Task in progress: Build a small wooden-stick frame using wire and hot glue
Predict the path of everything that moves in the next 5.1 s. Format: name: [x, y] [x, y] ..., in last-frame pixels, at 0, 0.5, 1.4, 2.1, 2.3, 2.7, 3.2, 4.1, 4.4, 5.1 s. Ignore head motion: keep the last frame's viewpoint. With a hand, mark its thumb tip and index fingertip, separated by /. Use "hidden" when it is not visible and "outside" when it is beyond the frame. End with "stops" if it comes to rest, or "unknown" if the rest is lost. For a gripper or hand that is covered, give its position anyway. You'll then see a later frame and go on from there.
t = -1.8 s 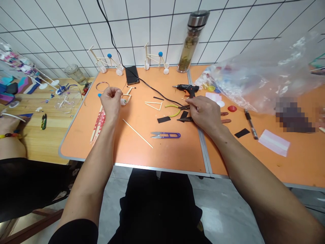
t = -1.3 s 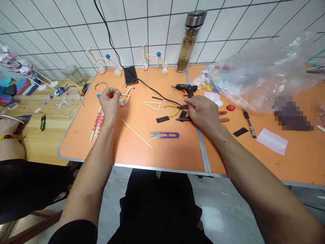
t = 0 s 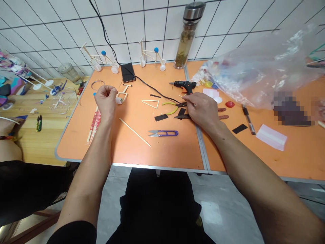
left hand: [115, 89]/[114, 92] [114, 91]/[114, 91] [116, 92]/[116, 92] [119, 93]/[121, 92] [119, 93]/[120, 92] [121, 93]/[121, 93] [130, 98]/[132, 98] [136, 101]/[138, 101] [137, 102]/[139, 102] [139, 103]/[141, 104]
right hand: [190, 101]/[180, 99] [189, 102]/[180, 99] [189, 102]/[180, 99] [189, 102]/[180, 100] [189, 102]/[180, 99] [190, 102]/[180, 99] [190, 102]/[180, 99] [188, 101]/[180, 99] [187, 101]/[179, 99] [165, 102]/[160, 104]

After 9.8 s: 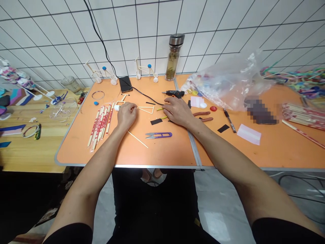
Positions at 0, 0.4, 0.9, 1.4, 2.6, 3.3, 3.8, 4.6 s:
left hand: [134, 109]/[137, 109] [134, 109]/[138, 110] [134, 109]/[138, 110] [135, 109]/[138, 110] [131, 114]/[139, 109] [133, 115]/[141, 106] [134, 115]/[141, 105] [134, 111]/[139, 104]
right hand: [165, 109]/[163, 111] [165, 109]/[163, 112] [164, 109]/[163, 112] [164, 110]/[162, 110] [159, 103]/[154, 104] [159, 105]/[154, 105] [158, 106]/[153, 106] [154, 110]/[155, 112]

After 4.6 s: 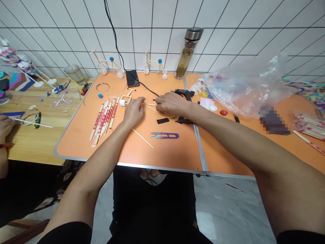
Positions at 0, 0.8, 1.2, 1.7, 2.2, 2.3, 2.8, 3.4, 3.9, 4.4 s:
left hand: [139, 107]/[145, 101] [139, 107]/[145, 102] [139, 107]/[145, 101] [138, 105]/[139, 93] [140, 106]/[145, 94] [141, 104]/[145, 95] [141, 97]/[141, 96] [142, 95]/[142, 94] [144, 96]/[146, 96] [143, 98]/[143, 98]
right hand: [161, 108]/[161, 110] [159, 110]/[163, 113] [159, 110]/[163, 113] [157, 108]/[157, 111] [154, 107]/[157, 105] [154, 107]/[158, 105] [152, 109]/[155, 107] [150, 106]/[154, 110] [150, 107]/[152, 110] [147, 108]/[153, 109]

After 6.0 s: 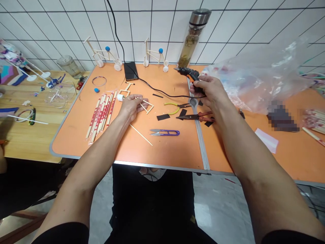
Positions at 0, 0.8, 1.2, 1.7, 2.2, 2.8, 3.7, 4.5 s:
black hot glue gun: hidden [190, 81] [173, 100] [171, 101] stops

